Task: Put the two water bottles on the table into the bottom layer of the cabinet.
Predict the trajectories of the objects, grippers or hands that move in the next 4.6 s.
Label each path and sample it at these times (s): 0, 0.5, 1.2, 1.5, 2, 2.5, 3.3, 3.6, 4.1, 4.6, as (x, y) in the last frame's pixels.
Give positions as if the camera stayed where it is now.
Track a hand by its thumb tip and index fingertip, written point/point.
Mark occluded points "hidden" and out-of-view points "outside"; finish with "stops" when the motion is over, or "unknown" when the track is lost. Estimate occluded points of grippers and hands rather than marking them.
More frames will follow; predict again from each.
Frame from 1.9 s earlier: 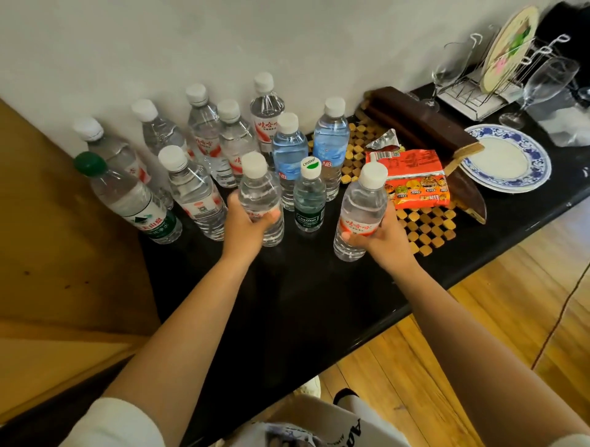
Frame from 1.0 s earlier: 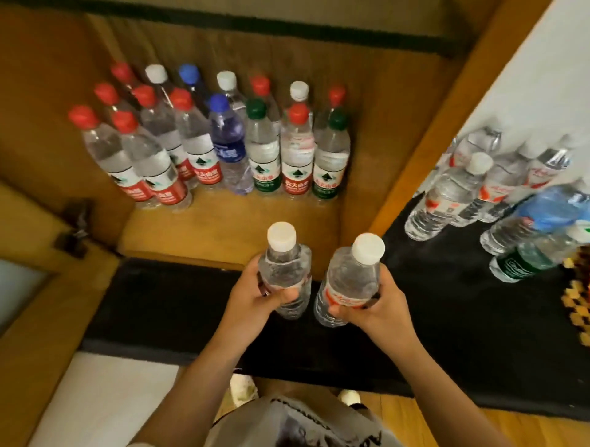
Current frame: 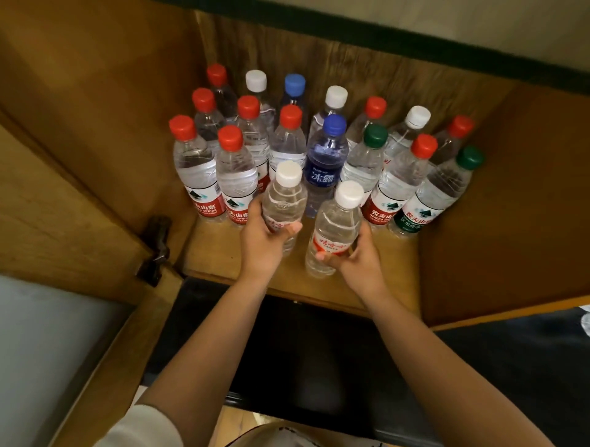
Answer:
white-capped water bottle with red label: (284, 206) (284, 186) (282, 186) (276, 183) (276, 183) (269, 192) stops
white-capped water bottle with red label: (334, 229) (322, 197) (320, 196) (314, 195) (314, 192) (311, 198) stops
green-capped water bottle: (502, 217) (502, 217) (502, 217) (502, 217) (502, 217) (502, 217) (502, 217) (508, 213) (510, 227) (551, 310)
white-capped water bottle with red label: (571, 254) (571, 254) (571, 254) (571, 254) (571, 254) (571, 254) (571, 254) (572, 250) (580, 256) outside
left hand: (300, 227)/(274, 194) (302, 202)/(275, 172) (288, 228)/(288, 211) (283, 233)/(283, 211) (283, 231)/(284, 209) (342, 285)/(349, 277) (526, 281)/(490, 244) (547, 208)/(500, 178) (545, 213)/(523, 203) (586, 299)/(586, 286)
right hand: (317, 259)/(341, 216) (302, 225)/(327, 187) (317, 221)/(327, 203) (308, 217)/(316, 205) (306, 212)/(315, 202) (364, 287)/(359, 268) (574, 308)/(584, 290) (553, 258)/(589, 234) (572, 264)/(588, 225) outside

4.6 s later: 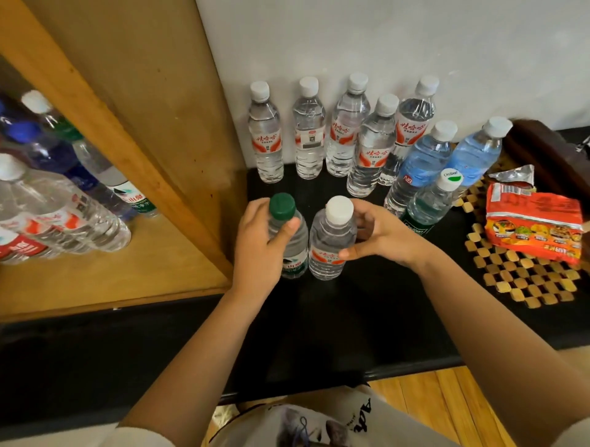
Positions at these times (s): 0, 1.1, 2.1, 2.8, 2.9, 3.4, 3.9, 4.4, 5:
green-capped water bottle: (288, 236) (171, 328) (90, 239) (106, 240) (102, 239) (101, 206) (102, 197) stops
white-capped water bottle with red label: (331, 239) (233, 330) (139, 251) (149, 250) (146, 246) (144, 206) (142, 193) stops
left hand: (296, 216)/(293, 205) (199, 349)/(187, 284) (121, 255)/(97, 212) (93, 263)/(124, 256) (100, 258)/(123, 253) (99, 222)/(130, 222) (97, 212)/(134, 217) (106, 234)/(131, 235) (238, 320)/(247, 319)
right hand: (342, 258)/(327, 211) (225, 364)/(232, 299) (126, 281)/(154, 228) (167, 256)/(172, 253) (162, 254)/(167, 250) (158, 212)/(163, 217) (158, 198)/(155, 205) (154, 222)/(159, 225) (280, 300)/(274, 289)

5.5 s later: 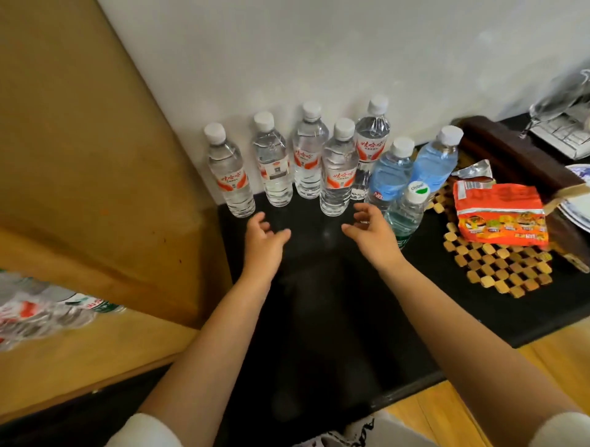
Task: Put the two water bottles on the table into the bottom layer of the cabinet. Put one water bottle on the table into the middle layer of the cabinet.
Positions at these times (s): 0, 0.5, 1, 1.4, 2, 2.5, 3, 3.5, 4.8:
white-capped water bottle with red label: (230, 172) (224, 162) (230, 171) (263, 218) (269, 324) (118, 408) outside outside hidden
white-capped water bottle with red label: (339, 169) (340, 163) (338, 169) (329, 208) (311, 315) (215, 384) (133, 310) (146, 269) (128, 239)
left hand: (288, 229)/(263, 210) (253, 165)/(205, 172) (253, 160)/(217, 171) (286, 215)/(246, 209) (292, 345)/(254, 304) (119, 419)/(111, 377) outside outside unknown
right hand: (340, 226)/(351, 206) (316, 187)/(357, 161) (320, 184)/(347, 164) (311, 229)/(337, 201) (288, 343)/(308, 309) (207, 411)/(224, 371) (124, 333)/(160, 291) (143, 284)/(172, 257) unknown

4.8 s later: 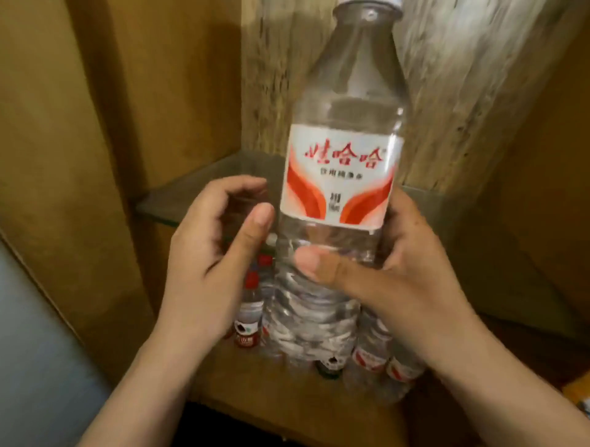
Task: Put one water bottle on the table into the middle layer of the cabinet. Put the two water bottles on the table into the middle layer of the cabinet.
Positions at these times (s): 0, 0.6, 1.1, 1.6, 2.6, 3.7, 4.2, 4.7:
white-capped water bottle with red label: (336, 184) (272, 73) (260, 85) (257, 84) (254, 82) hidden hidden hidden
left hand: (266, 199)/(270, 180) (230, 190)/(240, 207) (233, 193)/(241, 206) (231, 192)/(242, 206) (226, 189)/(240, 202) outside outside outside
right hand: (294, 273)/(322, 171) (232, 97)/(264, 68) (228, 106)/(256, 80) (230, 100)/(256, 80) (243, 121)/(254, 106) outside outside outside

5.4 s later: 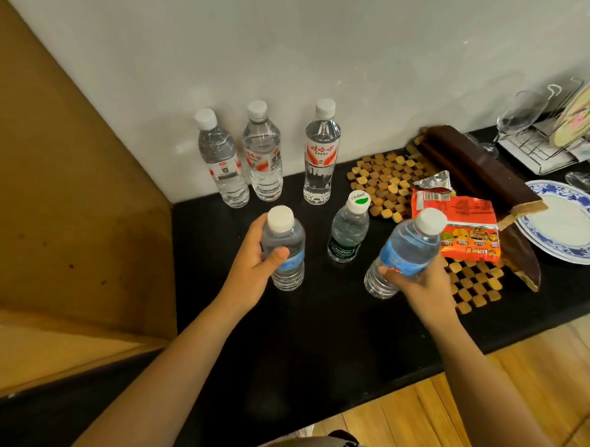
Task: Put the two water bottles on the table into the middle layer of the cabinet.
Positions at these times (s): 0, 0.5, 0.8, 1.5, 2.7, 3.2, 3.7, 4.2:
blue-label water bottle: (283, 249) (80, 430) outside hidden hidden hidden hidden hidden
blue-label water bottle: (405, 253) (176, 419) hidden hidden hidden hidden hidden hidden
left hand: (289, 249)/(283, 217) (37, 424)/(121, 315) unknown
right hand: (378, 272)/(403, 239) (224, 392)/(244, 323) unknown

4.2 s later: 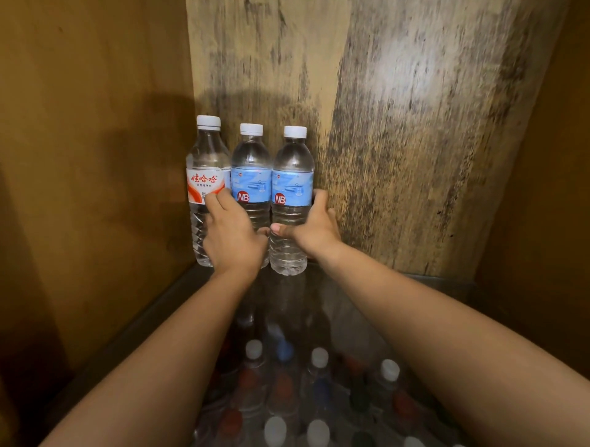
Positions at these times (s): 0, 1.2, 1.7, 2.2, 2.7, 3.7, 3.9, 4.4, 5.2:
blue-label water bottle: (291, 200) (287, 186) stops
white-capped water bottle with red label: (537, 436) (537, 436) (537, 436) (537, 436) (540, 433) outside outside hidden (424, 253)
white-capped fluted water bottle with red label: outside outside outside outside outside outside outside hidden (578, 242)
left hand: (266, 228)/(229, 192) (393, 300)/(384, 288) outside outside outside/(522, 415) outside outside unknown
right hand: (270, 225)/(303, 194) (375, 292)/(369, 269) outside outside outside outside outside unknown

